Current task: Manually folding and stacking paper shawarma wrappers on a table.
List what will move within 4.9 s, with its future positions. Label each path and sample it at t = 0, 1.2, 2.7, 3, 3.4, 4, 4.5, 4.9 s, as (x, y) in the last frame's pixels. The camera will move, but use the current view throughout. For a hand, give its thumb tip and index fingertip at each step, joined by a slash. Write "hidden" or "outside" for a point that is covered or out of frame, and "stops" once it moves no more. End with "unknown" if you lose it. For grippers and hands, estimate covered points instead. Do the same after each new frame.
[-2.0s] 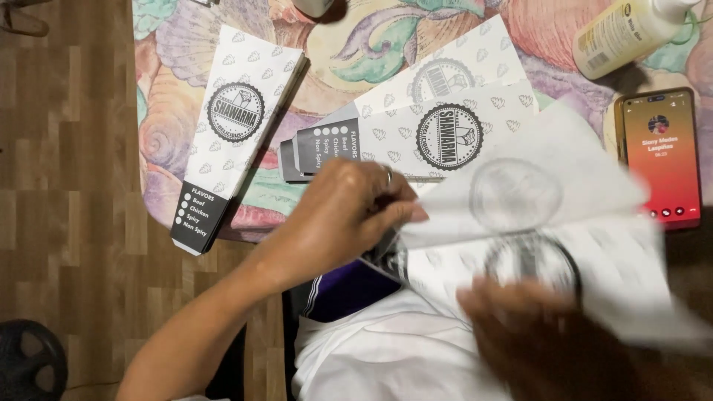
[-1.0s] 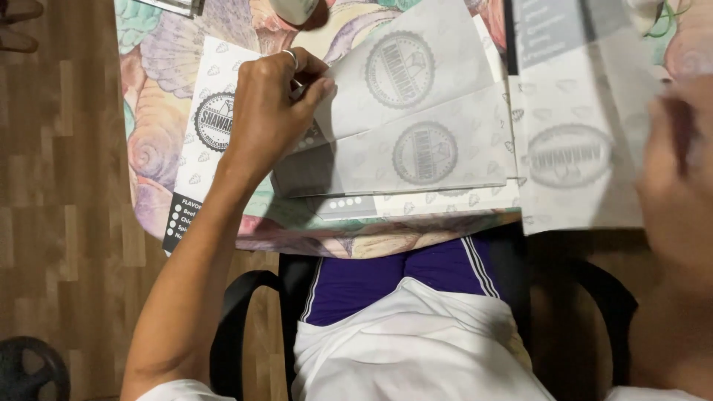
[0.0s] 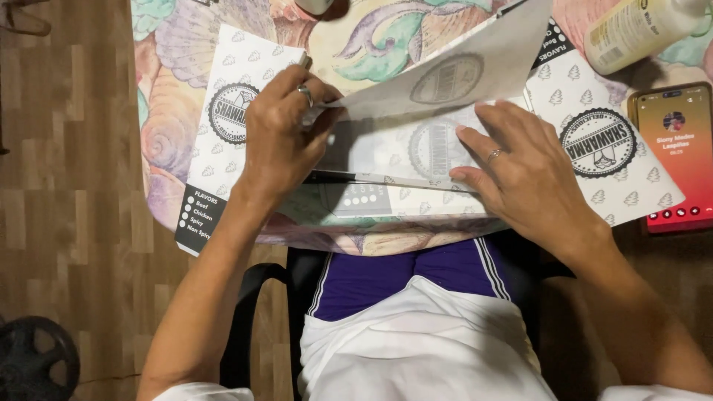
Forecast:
white printed shawarma wrapper: (429, 117) (431, 134) (423, 135) stops
left hand: (335, 106)/(330, 103) (355, 163)/(357, 162) (344, 167)/(345, 165) (339, 169)/(345, 167) (335, 167)/(345, 166) (337, 165)/(342, 164) (334, 167)/(338, 158) (332, 166)/(337, 161)
right hand: (452, 175)/(466, 132) (457, 201)/(435, 180) (465, 170)/(458, 157) (439, 170)/(445, 162) (435, 166)/(439, 173) (449, 172)/(452, 167) (462, 172)/(463, 171) (465, 174)/(466, 174)

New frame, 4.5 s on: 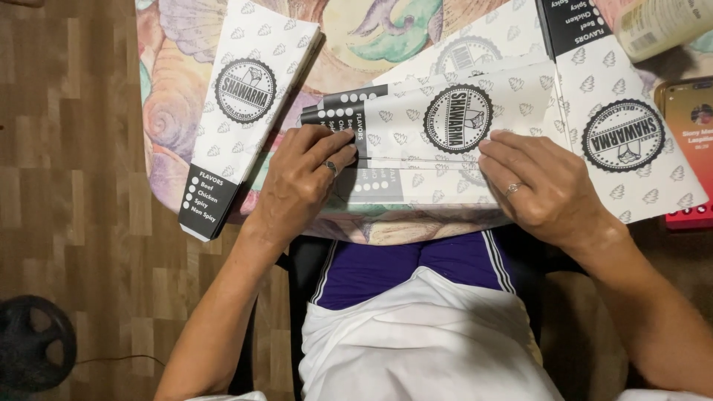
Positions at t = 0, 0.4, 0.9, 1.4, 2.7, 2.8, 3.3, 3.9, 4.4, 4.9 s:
white printed shawarma wrapper: (439, 124) (426, 126) (425, 120) (423, 117) (429, 119) (429, 120) (429, 119) (430, 118) (423, 117) (419, 118)
left hand: (347, 153)/(351, 143) (344, 151)/(349, 146) (341, 145)/(347, 138) (343, 147)/(349, 144) (346, 143)/(353, 141) (348, 144)/(352, 141) (353, 148)/(345, 152) (339, 152)/(365, 142) (367, 139)/(353, 140) (405, 125)/(404, 79)
right hand: (480, 161)/(482, 160) (484, 164)/(485, 163) (477, 161)/(482, 151) (481, 156)/(485, 153) (485, 156)/(486, 156) (484, 157)/(486, 157) (485, 155)/(487, 154) (477, 166)/(474, 154) (447, 147)/(465, 125) (455, 146)/(472, 69)

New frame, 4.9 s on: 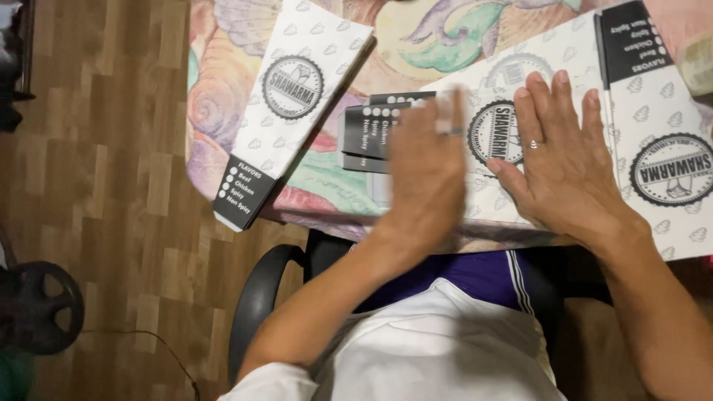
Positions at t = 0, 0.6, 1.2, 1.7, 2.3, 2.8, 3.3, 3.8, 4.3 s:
bunch of printed shawarma wrappers: (665, 154) (665, 154) (665, 154) (665, 154) (677, 136) (666, 175) (646, 250) (572, 255) (558, 347)
white printed shawarma wrapper: (479, 136) (477, 139) (505, 137) (512, 139) (539, 140) stops
left hand: (446, 137)/(453, 92) (371, 133)/(347, 97) (438, 189)/(445, 104) (429, 177)/(453, 93) (422, 174)/(418, 122) (553, 153)/(522, 70) (550, 198)/(551, 190) (538, 219)/(506, 209) (450, 60)/(442, 64)
right hand: (495, 163)/(522, 88) (495, 161)/(524, 88) (490, 188)/(510, 89) (572, 163)/(619, 97) (697, 173)/(689, 174) unknown

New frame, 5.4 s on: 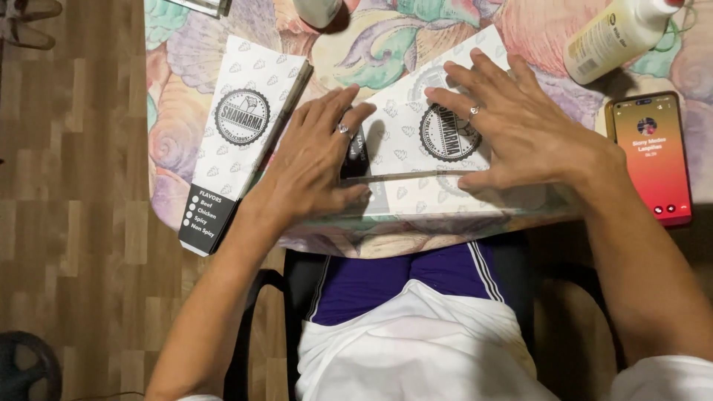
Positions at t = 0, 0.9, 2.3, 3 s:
left hand: (365, 190)/(369, 109) (395, 172)/(394, 121) (376, 178)/(378, 112) (406, 193)/(380, 123)
right hand: (462, 189)/(429, 92) (430, 175)/(432, 108) (471, 187)/(452, 98) (500, 203)/(527, 111)

